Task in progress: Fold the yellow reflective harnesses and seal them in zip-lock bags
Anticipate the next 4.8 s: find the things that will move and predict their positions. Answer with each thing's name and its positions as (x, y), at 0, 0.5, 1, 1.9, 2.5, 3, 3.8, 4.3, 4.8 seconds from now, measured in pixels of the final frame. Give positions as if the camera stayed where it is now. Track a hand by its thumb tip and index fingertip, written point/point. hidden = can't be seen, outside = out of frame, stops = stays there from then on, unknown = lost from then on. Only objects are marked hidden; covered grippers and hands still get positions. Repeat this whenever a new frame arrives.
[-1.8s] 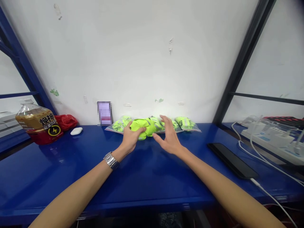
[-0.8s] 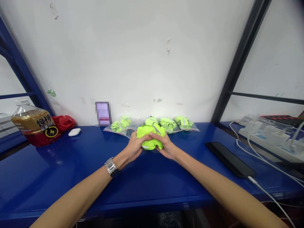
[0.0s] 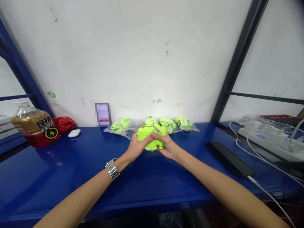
yellow reflective harness: (152, 136) (153, 135) (159, 129) (155, 136) (155, 137) (155, 138) (153, 137) stops
clear zip-lock bag: (133, 128) (133, 128) (136, 129) (141, 135) (130, 136) (131, 134) (129, 132) (130, 134) (130, 134)
left hand: (153, 137)/(149, 127) (155, 142)/(154, 131) (132, 132)/(134, 127) (142, 148)/(148, 126) (147, 145)/(149, 132) (151, 146)/(152, 130) (148, 143)/(149, 125) (152, 146)/(151, 129) (149, 146)/(149, 128)
right hand: (152, 134)/(149, 128) (153, 132)/(152, 128) (158, 126)/(160, 122) (152, 132)/(155, 129) (150, 133)/(152, 130) (150, 141)/(150, 135) (150, 138)/(151, 128) (148, 139)/(149, 132) (153, 144)/(150, 131)

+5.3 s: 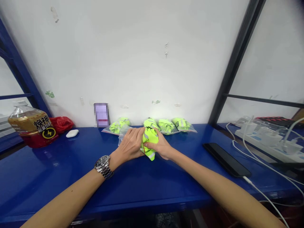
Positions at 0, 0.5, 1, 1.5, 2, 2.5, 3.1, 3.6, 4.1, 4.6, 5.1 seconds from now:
yellow reflective harness: (150, 141) (149, 140) (147, 138) (147, 136) (145, 138) (147, 139) (149, 142) (148, 138) (147, 140) (148, 143) (148, 143)
clear zip-lock bag: (128, 135) (131, 135) (133, 132) (132, 129) (129, 134) (126, 133) (131, 135) (142, 141) (140, 142) (135, 139) (137, 140)
left hand: (147, 147)/(148, 129) (150, 148)/(147, 129) (147, 144)/(144, 126) (144, 142)/(143, 125) (146, 147)/(141, 126) (148, 148)/(141, 126) (148, 151)/(146, 129) (152, 150)/(146, 127) (149, 151)/(144, 129) (150, 150)/(148, 131) (150, 151)/(153, 135)
right hand: (144, 145)/(149, 130) (146, 146)/(147, 130) (143, 149)/(147, 130) (141, 147)/(146, 133) (145, 148)/(145, 135) (148, 145)/(149, 142) (148, 144)/(149, 145) (146, 150)/(144, 142) (157, 143)/(149, 134) (150, 145)/(152, 141) (151, 144)/(154, 142)

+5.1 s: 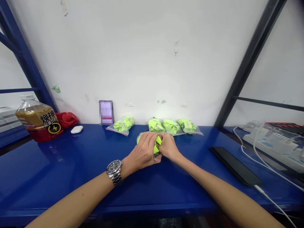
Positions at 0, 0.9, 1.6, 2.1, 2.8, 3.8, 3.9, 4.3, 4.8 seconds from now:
yellow reflective harness: (155, 144) (156, 147) (156, 150) (142, 142) (151, 142) (151, 142) (152, 144) (140, 139) (150, 135)
clear zip-lock bag: (144, 140) (148, 141) (148, 143) (142, 142) (152, 141) (153, 142) (154, 143) (158, 149) (153, 134)
left hand: (157, 152)/(162, 136) (160, 153)/(161, 132) (160, 156)/(162, 135) (159, 153)/(169, 139) (152, 152)/(154, 131) (150, 151)/(153, 130) (152, 152)/(154, 130) (163, 156)/(162, 137) (157, 142)/(148, 122)
right hand: (158, 144)/(161, 143) (154, 145)/(155, 142) (157, 147)/(156, 145) (155, 143)/(158, 145) (155, 138)/(159, 139) (156, 145)/(154, 138) (155, 149)/(152, 141) (153, 144)/(154, 145) (158, 132)/(163, 132)

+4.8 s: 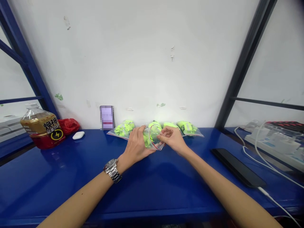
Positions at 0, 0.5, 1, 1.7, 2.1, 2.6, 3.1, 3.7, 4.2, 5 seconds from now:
yellow reflective harness: (149, 139) (145, 143) (148, 144) (149, 143) (148, 145) (147, 144) (149, 142) (150, 142) (150, 143) (151, 145)
clear zip-lock bag: (152, 137) (146, 138) (149, 139) (149, 139) (149, 140) (148, 140) (149, 139) (150, 140) (150, 141) (151, 142)
left hand: (157, 145)/(146, 125) (144, 127)/(141, 113) (140, 125)/(137, 127) (137, 126)/(139, 127) (137, 127)/(141, 119) (136, 130)/(138, 124) (133, 129)/(139, 128) (140, 129)/(139, 131) (140, 131)/(139, 133) (146, 134)/(146, 135)
right hand: (156, 135)/(162, 134) (157, 136)/(157, 133) (163, 127)/(163, 128) (163, 125)/(165, 126) (163, 127)/(162, 124) (162, 129)/(163, 130) (165, 126)/(164, 129) (166, 128)/(167, 130) (166, 130)/(167, 133) (162, 133)/(162, 134)

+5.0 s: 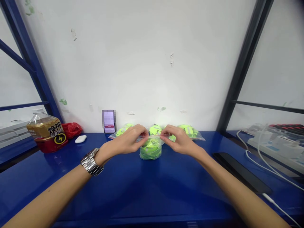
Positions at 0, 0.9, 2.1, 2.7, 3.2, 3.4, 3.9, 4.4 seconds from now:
yellow reflective harness: (151, 149) (152, 151) (143, 157) (141, 132) stops
clear zip-lock bag: (152, 147) (152, 150) (146, 160) (141, 133) stops
yellow reflective harness: (156, 130) (156, 130) (156, 130) (156, 130) (156, 137) stops
clear zip-lock bag: (156, 130) (156, 130) (156, 130) (156, 130) (155, 139) (153, 140) (154, 140) (156, 140)
left hand: (147, 138)/(147, 140) (152, 140)/(150, 144) (141, 171)/(145, 167) (141, 140)/(142, 132) (153, 149)/(151, 151) (156, 149)/(155, 155) (152, 145)/(153, 152) (152, 146)/(153, 152)
right hand: (163, 138)/(162, 138) (157, 140)/(158, 142) (163, 144)/(162, 139) (161, 139)/(159, 139) (160, 144)/(160, 146) (157, 149)/(156, 152) stops

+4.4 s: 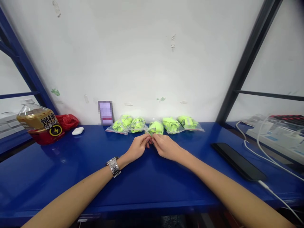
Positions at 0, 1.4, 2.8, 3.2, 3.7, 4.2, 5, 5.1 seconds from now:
yellow reflective harness: (156, 129) (153, 132) (161, 132) (161, 133) (155, 143) (158, 146) (138, 159) (134, 156)
clear zip-lock bag: (155, 129) (153, 135) hidden (180, 126) (191, 121) (159, 114) (156, 123) (156, 122)
left hand: (150, 137)/(152, 143) (152, 140)/(147, 138) (149, 141)/(147, 147) (138, 136)/(135, 142) (118, 143)/(114, 148) (130, 144)/(131, 142) (147, 178)/(155, 165) (143, 170)/(151, 158)
right hand: (154, 141)/(154, 143) (162, 130)/(161, 130) unknown

